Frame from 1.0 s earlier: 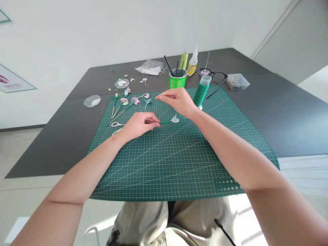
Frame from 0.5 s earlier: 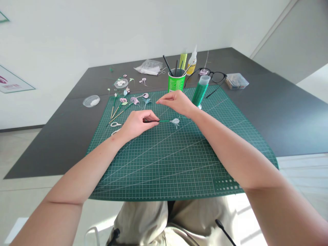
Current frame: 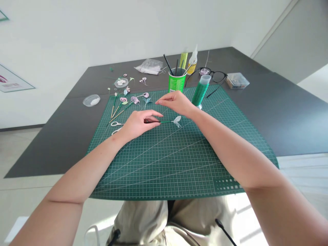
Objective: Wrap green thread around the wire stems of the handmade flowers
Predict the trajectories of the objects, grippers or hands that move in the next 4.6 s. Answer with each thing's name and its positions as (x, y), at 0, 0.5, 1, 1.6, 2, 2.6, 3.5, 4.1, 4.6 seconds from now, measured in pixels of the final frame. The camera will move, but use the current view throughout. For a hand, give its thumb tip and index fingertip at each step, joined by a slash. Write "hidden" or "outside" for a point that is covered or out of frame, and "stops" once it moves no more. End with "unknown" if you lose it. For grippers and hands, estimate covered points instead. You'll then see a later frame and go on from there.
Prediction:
pale blue handmade flower on a green-wrapped wire stem: (166, 121) (159, 115) (165, 111) (126, 82) (153, 100) (148, 100) (166, 125) stops
left hand: (160, 125)/(162, 118) (154, 119)/(155, 118) (158, 117)/(159, 115) (130, 90)/(129, 89) (151, 107)/(151, 105) (149, 104)/(149, 106) (160, 127)/(161, 130) (161, 129)/(162, 132) (162, 128)/(160, 129)
right hand: (158, 102)/(156, 105) (165, 88)/(157, 86) (170, 85)/(172, 93) (166, 102)/(170, 107) (160, 104)/(154, 100) (150, 108)/(146, 108) (157, 94)/(156, 100) (159, 92)/(157, 97) (159, 98)/(160, 102)

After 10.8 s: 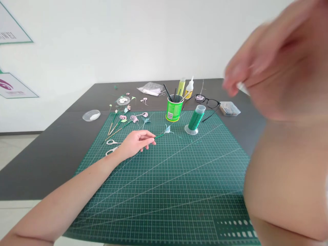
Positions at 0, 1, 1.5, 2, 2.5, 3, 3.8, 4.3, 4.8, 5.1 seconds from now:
pale blue handmade flower on a green-wrapped wire stem: (160, 135) (152, 128) (157, 137) (163, 148) (163, 148) (164, 150) (164, 152) (164, 149) (165, 146) (164, 147)
left hand: (155, 140)/(156, 140) (150, 132)/(150, 132) (153, 140)/(154, 142) (157, 150)/(159, 152) (158, 148)/(157, 157) (160, 150)/(158, 155) (160, 154)/(155, 153) (159, 152)/(154, 151) (159, 149)/(156, 148) (159, 148)/(157, 143)

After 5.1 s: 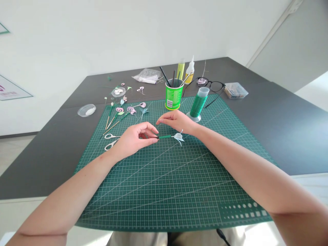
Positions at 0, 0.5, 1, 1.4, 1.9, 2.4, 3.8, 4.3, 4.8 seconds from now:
pale blue handmade flower on a green-wrapped wire stem: (165, 137) (152, 118) (156, 122) (149, 116) (150, 121) (154, 126) (163, 139) (163, 135) (163, 135)
left hand: (158, 140)/(156, 135) (150, 124)/(149, 121) (151, 126)/(151, 124) (148, 123)/(146, 120) (148, 126)/(147, 125) (150, 129)/(150, 129) (157, 141)/(155, 141) (156, 137)/(155, 139) (157, 138)/(154, 136)
right hand: (158, 120)/(157, 126) (160, 127)/(158, 132) (160, 126)/(159, 130) (158, 133)/(156, 137) (161, 136)/(157, 139) (164, 132)/(156, 135) (162, 108)/(156, 124) (164, 104)/(155, 122) (167, 102)/(158, 127)

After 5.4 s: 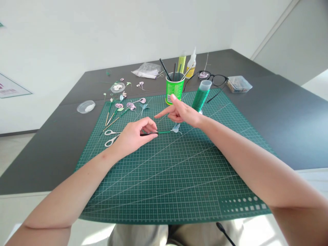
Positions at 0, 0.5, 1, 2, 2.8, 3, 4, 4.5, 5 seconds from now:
pale blue handmade flower on a green-wrapped wire stem: (163, 132) (163, 133) (161, 127) (144, 108) (155, 112) (154, 111) (150, 110) (166, 135) (168, 139)
left hand: (158, 136)/(155, 131) (158, 136)/(155, 133) (155, 130)/(152, 129) (146, 115)/(142, 116) (156, 122)/(151, 122) (154, 121)/(153, 121) (149, 117)/(147, 120) (160, 136)/(158, 140) (161, 140)/(159, 141)
right hand: (170, 95)/(157, 120) (170, 96)/(157, 118) (170, 94)/(159, 121) (170, 92)/(168, 101) (152, 115)/(157, 124) (149, 116)/(154, 117) (152, 115)/(156, 122) (156, 109)/(154, 114) (158, 108)/(158, 111)

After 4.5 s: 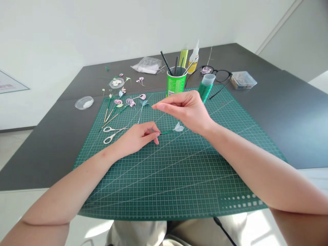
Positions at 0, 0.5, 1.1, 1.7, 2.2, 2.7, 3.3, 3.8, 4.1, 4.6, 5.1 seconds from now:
pale blue handmade flower on a green-wrapped wire stem: (166, 133) (168, 136) (169, 136) (167, 130) (168, 133) (167, 131) (167, 134) (166, 131) (166, 131) (164, 125) (153, 111)
left hand: (160, 134)/(158, 138) (161, 138)/(159, 139) (163, 139)/(158, 139) (161, 134)/(158, 131) (162, 138)/(157, 136) (162, 136)/(155, 134) (162, 137)/(157, 136) (161, 135)/(156, 135) (159, 133)/(155, 133) (159, 128)/(153, 129) (151, 119)/(149, 116)
right hand: (155, 105)/(153, 110) (158, 104)/(158, 107) (157, 108)/(158, 112) (158, 105)/(159, 109) (157, 106)/(158, 110) (156, 111)/(159, 114) (157, 107)/(158, 110) (157, 106)/(159, 110) (157, 111)/(159, 114) (159, 117)/(161, 119) (159, 127)/(161, 129)

